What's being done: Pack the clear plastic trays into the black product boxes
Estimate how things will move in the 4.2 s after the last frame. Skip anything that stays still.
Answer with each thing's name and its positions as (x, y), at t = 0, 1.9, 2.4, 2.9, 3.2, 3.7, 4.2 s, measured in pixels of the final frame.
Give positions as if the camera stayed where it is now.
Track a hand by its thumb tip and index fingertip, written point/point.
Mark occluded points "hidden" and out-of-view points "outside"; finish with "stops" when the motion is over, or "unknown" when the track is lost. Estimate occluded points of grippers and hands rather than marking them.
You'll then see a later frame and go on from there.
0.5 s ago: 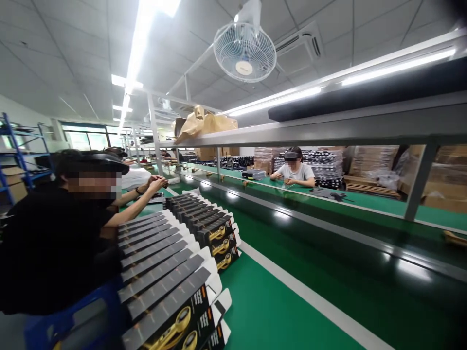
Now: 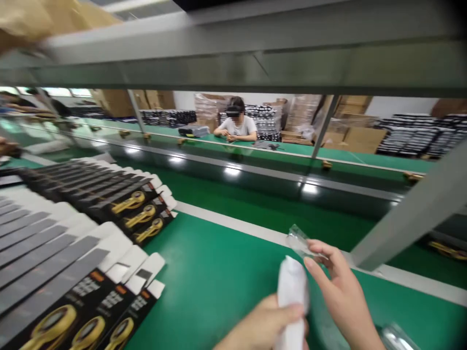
black product box: hidden hidden hidden (298, 276) (279, 266) (284, 284) (304, 315)
product in white wrapper: (293, 299) hidden hidden (348, 273) (343, 280) (336, 307) (348, 331)
clear plastic tray: (304, 244) hidden hidden (339, 280) (346, 293) (339, 318) (342, 343)

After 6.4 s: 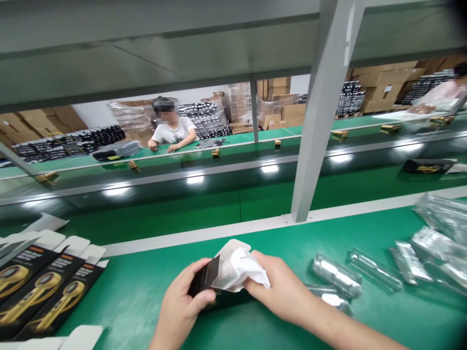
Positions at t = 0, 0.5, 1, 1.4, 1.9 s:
black product box: (207, 278) (217, 238) (231, 195) (231, 204) (231, 204)
product in white wrapper: (241, 267) (247, 232) (246, 191) (254, 195) (254, 195)
left hand: (217, 292)/(211, 264) (222, 245)/(214, 230) (228, 206)/(226, 194) (296, 313)/(294, 277) (304, 312)/(316, 285)
right hand: (245, 285)/(240, 278) (275, 308)/(263, 293) unknown

